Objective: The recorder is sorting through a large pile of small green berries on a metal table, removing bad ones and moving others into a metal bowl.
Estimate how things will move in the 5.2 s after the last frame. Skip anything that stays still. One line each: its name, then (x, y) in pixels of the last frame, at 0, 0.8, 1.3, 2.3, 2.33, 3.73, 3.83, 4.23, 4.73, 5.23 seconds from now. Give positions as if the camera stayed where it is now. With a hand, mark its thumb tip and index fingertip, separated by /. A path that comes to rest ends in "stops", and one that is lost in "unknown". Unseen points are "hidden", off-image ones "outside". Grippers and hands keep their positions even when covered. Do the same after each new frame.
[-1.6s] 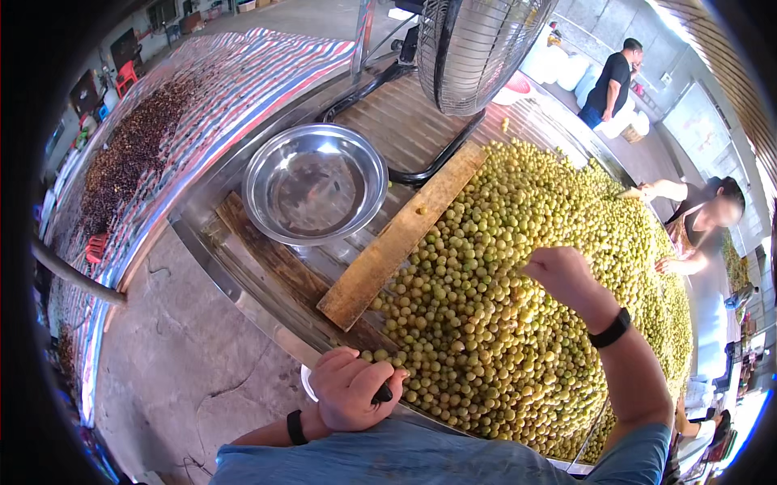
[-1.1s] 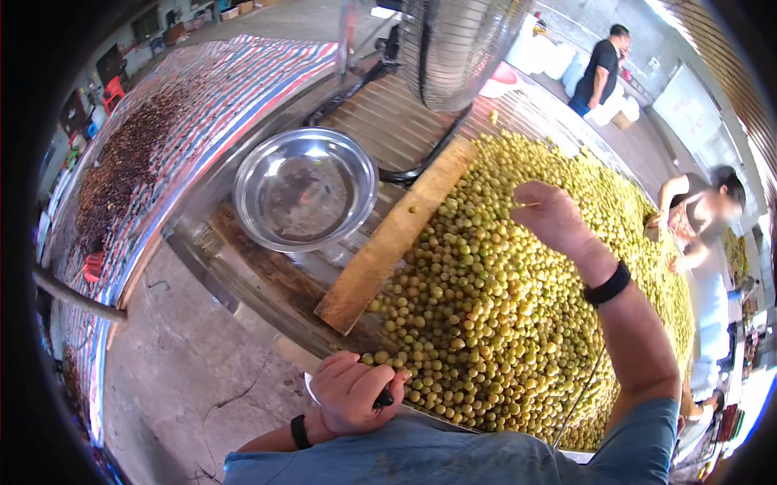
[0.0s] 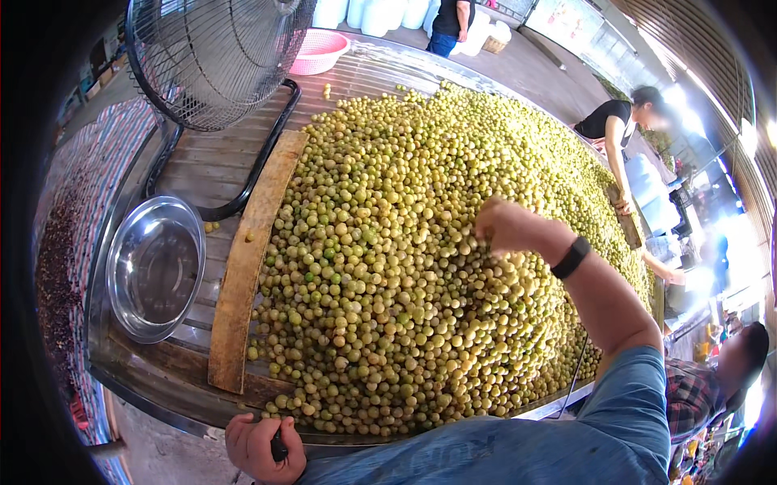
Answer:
small black handheld device: (279, 446) (280, 450) (285, 451) (286, 454) (286, 455) (272, 439) (271, 435) (272, 430) (264, 420) (261, 406)
pile of small green berries: (437, 261) (429, 256) (423, 246) (423, 246) (423, 246) (453, 266) (458, 266) (467, 277) (471, 284) (481, 262)
left hand: (284, 420)/(276, 425) (283, 420)/(276, 427) (287, 422)/(277, 422) (291, 429)/(286, 427) (290, 429)/(286, 427) (279, 413)/(273, 417) (278, 410)/(272, 415) (282, 408)/(277, 413) (273, 402)/(268, 408) (272, 391)/(263, 397)
right hand: (489, 250)/(482, 243) (457, 170)/(457, 176) (476, 132)/(478, 138) (483, 112)/(491, 123) (487, 109)/(495, 120) (491, 269)/(505, 261) (463, 286)/(477, 254) (448, 358)/(436, 337) (508, 341)/(500, 328) (361, 291)/(357, 249)

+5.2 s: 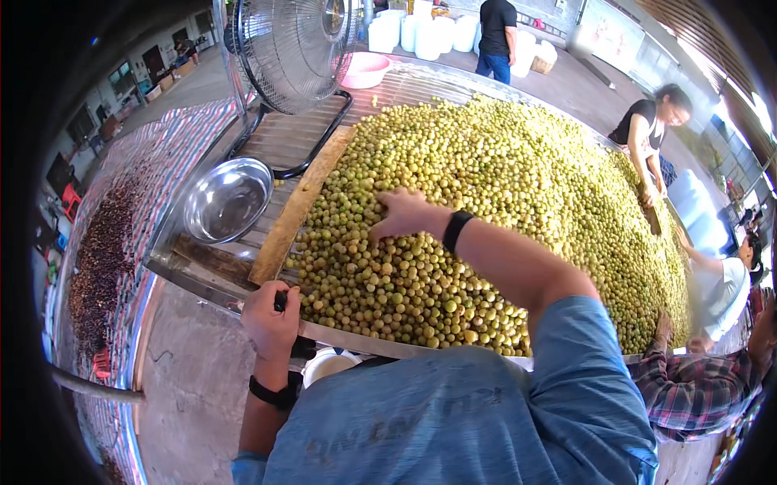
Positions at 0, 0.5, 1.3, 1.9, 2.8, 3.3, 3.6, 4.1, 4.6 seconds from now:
small black handheld device: (280, 299) (280, 305) (281, 305) (280, 304) (272, 308) stops
pile of small green berries: (480, 218) (469, 214) (456, 216) (460, 226) (475, 222) (472, 225) (473, 222) (471, 225) (464, 230)
left hand: (293, 290)/(285, 291) (291, 294)/(284, 297) (291, 291)/(285, 296) (293, 291)/(286, 293) (284, 295)/(278, 297) (285, 295)/(279, 298) (282, 298)/(277, 299) stops
right hand: (378, 230)/(382, 204) (442, 261)/(439, 255) (360, 242)/(348, 235) (438, 212)/(444, 223) (439, 261)/(421, 232) (527, 186)/(525, 185) (508, 194)/(515, 191) (507, 175)/(509, 183) (485, 173)/(484, 177)

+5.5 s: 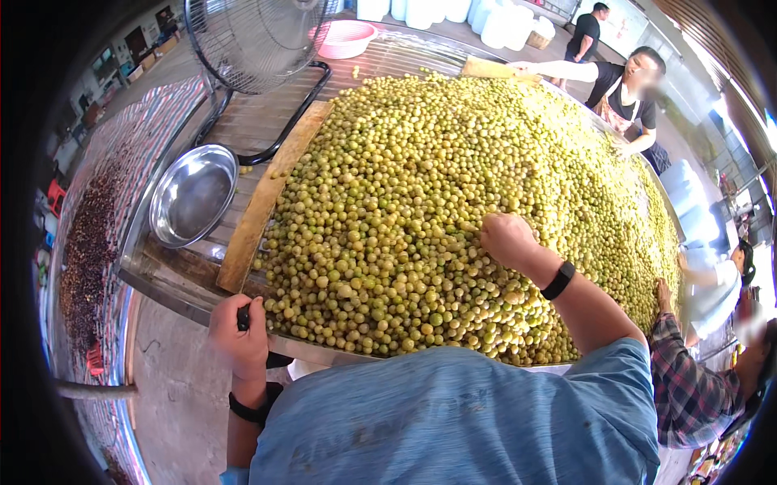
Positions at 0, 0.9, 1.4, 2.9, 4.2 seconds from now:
right hand: (485, 230)/(492, 237) (441, 253)/(449, 258) (397, 215)/(411, 229) (541, 292)/(545, 297) (515, 294)/(514, 286)

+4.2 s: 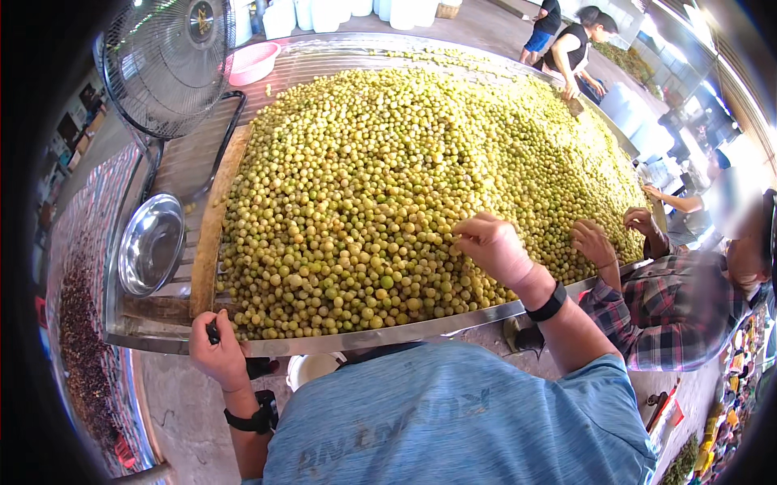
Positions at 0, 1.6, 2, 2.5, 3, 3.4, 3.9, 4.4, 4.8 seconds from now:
pile of small green berries: (407, 200) (397, 196) (394, 193) (386, 190) (374, 188) (373, 189) (378, 190) (372, 192) (381, 192)
right hand: (462, 240)/(459, 233) (468, 185)/(471, 187) (467, 182)/(466, 185) (345, 149)/(337, 147) (346, 152)/(346, 158) (344, 142)/(348, 151) (339, 180)/(345, 179) (359, 170)/(363, 178) (371, 185)/(374, 190)

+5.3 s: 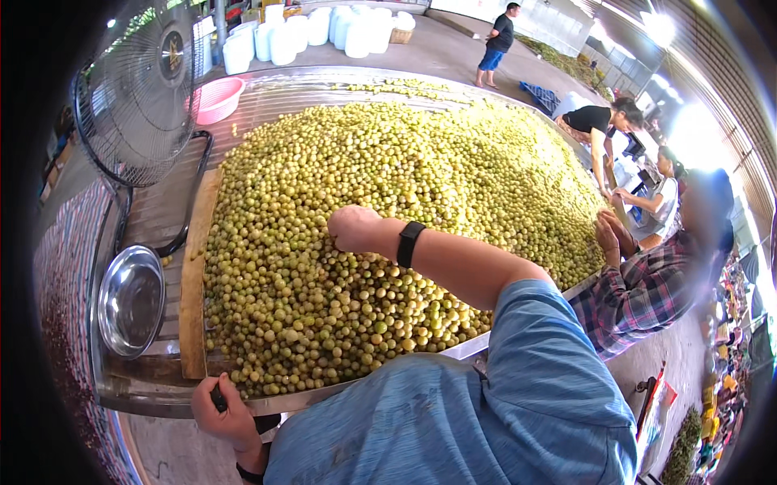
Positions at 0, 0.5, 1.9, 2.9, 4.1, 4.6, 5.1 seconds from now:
small black handheld device: (218, 398) (215, 399) (222, 403) (232, 401) (229, 406) stops
pile of small green berries: (382, 230) (375, 238) (375, 238) (352, 241) (347, 241) (342, 246) (344, 239)
left hand: (220, 377)/(217, 381) (217, 378)/(214, 382) (222, 380)/(219, 383) (235, 380)/(229, 383) (231, 384)/(227, 388) stops
right hand: (342, 238)/(344, 239) (343, 227)/(347, 236) (526, 331)/(523, 330) (315, 336)/(313, 305) (349, 329)/(325, 298) (336, 179)/(348, 167) (312, 283)/(309, 270)

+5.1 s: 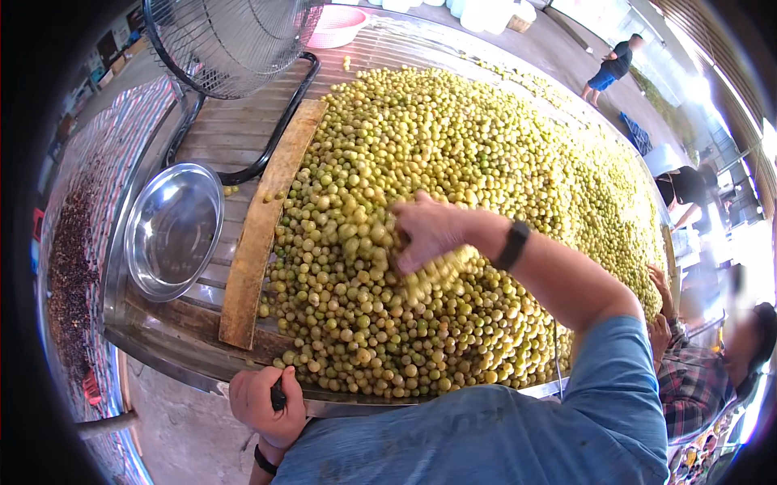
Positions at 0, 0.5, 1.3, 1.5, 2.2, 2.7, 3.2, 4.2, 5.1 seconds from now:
right hand: (410, 275)/(406, 255) (502, 225)/(504, 214) (476, 155)/(475, 154) (488, 153)/(491, 155) (466, 164)/(465, 160) (470, 164)/(467, 159) (470, 174)/(461, 172) (470, 155)/(471, 156) (475, 127)/(474, 128)

